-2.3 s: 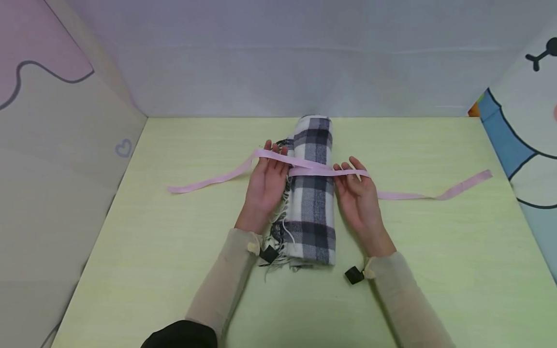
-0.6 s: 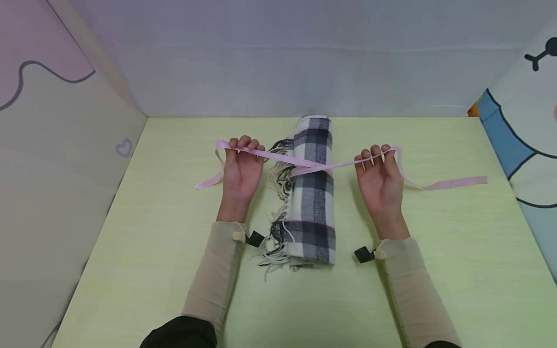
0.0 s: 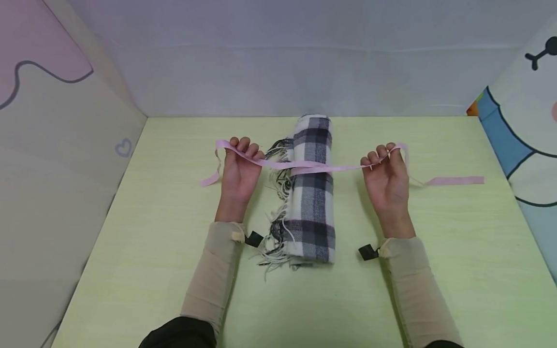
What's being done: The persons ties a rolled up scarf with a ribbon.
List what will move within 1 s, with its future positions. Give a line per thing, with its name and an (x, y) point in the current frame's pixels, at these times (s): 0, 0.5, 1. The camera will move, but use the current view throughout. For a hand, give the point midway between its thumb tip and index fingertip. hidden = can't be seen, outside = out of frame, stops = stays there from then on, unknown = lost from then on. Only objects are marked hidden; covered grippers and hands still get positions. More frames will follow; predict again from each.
left hand: (227, 144) (258, 141) (283, 140)
right hand: (391, 148) (378, 141) (358, 141)

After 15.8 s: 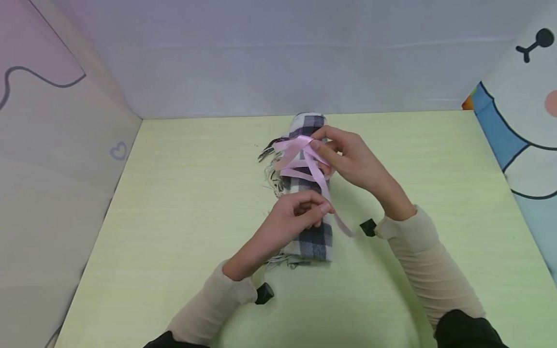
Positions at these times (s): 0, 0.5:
left hand: (328, 210) (310, 208)

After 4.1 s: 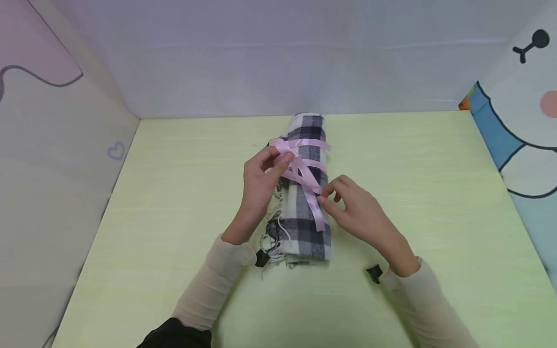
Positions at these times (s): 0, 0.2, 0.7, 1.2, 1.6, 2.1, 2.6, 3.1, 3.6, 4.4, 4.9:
pink satin ribbon: (303, 167) (302, 167) (300, 165) (300, 164) (298, 162) (297, 157) (298, 150) (301, 149) (303, 150) (303, 160) (304, 163)
left hand: (289, 156) (288, 156) (286, 153) (280, 145) (265, 136) (235, 123) (214, 113) (202, 112) (193, 119) (179, 139) (174, 148)
right hand: (320, 200) (315, 206) (319, 210) (347, 198) (379, 178) (407, 167) (439, 158) (454, 156) (461, 158) (471, 163) (470, 167)

